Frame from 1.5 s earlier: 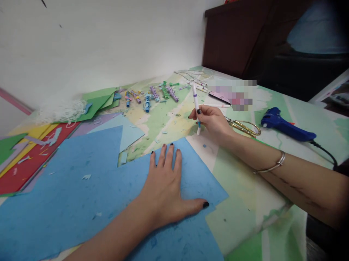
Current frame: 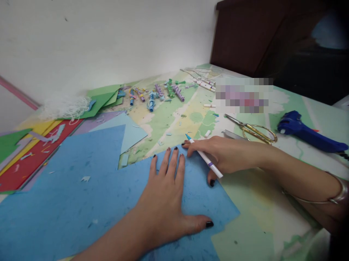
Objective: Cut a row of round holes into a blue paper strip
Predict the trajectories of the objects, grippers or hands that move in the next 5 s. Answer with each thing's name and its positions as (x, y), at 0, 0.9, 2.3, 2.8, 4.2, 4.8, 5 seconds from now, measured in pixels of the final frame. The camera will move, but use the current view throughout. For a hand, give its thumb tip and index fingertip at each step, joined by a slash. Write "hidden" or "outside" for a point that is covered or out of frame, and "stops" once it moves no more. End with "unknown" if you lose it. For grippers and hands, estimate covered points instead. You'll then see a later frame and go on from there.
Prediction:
white marker with blue tip: (204, 157) (204, 158) (205, 158) (205, 158) hidden (247, 233) (247, 233)
left hand: (209, 224)/(185, 157) (168, 163)/(163, 151) (173, 154)/(178, 153) (173, 154)/(178, 152) (210, 222)/(186, 158) (208, 217)/(185, 158) unknown

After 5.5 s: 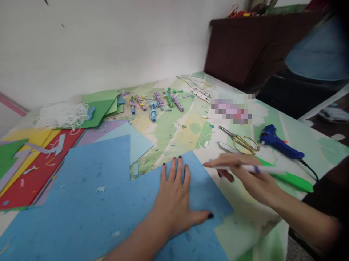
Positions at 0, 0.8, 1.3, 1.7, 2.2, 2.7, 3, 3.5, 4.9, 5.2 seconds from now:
white marker with blue tip: (246, 168) (209, 147) stops
right hand: (225, 165)/(207, 167) (189, 149)/(196, 156) (187, 150)/(195, 156) (187, 150)/(195, 156) (189, 151)/(197, 156) (188, 150)/(195, 156) (190, 151)/(198, 156) (187, 151)/(195, 156) (188, 151)/(196, 156) (190, 150)/(196, 156)

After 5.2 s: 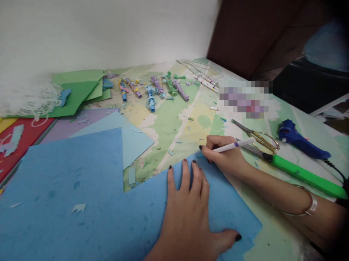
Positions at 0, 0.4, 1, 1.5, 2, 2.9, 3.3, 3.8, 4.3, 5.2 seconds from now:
white marker with blue tip: (228, 146) (227, 148) (239, 159) stops
right hand: (203, 149)/(214, 157) (201, 151)/(212, 158) (209, 157)/(221, 168) (208, 156)/(219, 167) (208, 158)/(222, 166) (208, 158)/(222, 167) (207, 156)/(219, 166) (210, 158)/(224, 166) (206, 158)/(219, 168) (207, 157)/(219, 168)

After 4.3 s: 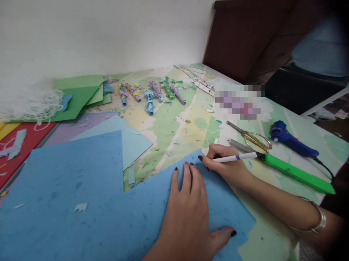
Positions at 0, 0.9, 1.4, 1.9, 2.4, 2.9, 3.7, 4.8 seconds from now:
white marker with blue tip: (229, 158) (230, 158) (231, 158) (231, 158) (229, 159) (238, 153) (239, 174) (238, 175)
right hand: (202, 157)/(214, 166) (203, 156)/(214, 166) (204, 155)/(215, 165) (204, 155)/(215, 165) (202, 157)/(214, 166) (207, 151)/(220, 159) (216, 167)/(225, 179) (216, 168)/(225, 180)

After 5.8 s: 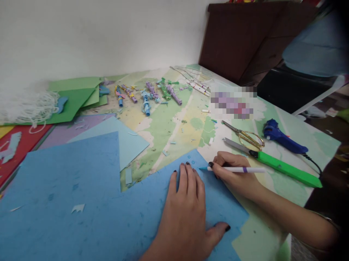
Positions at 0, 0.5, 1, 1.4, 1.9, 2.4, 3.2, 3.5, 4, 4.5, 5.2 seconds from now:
white marker with blue tip: (232, 169) (229, 170) (232, 168) (229, 170) (232, 168) (229, 169) (229, 170) (229, 170) (232, 168) (230, 170) (242, 181)
right hand: (212, 165)/(221, 175) (210, 166)/(219, 177) (213, 165)/(222, 175) (210, 166)/(218, 177) (212, 164)/(221, 175) (210, 165)/(217, 176) (210, 165)/(216, 177) (209, 165)/(216, 177) (212, 164)/(221, 175) (210, 166)/(219, 177) (219, 175)/(227, 185)

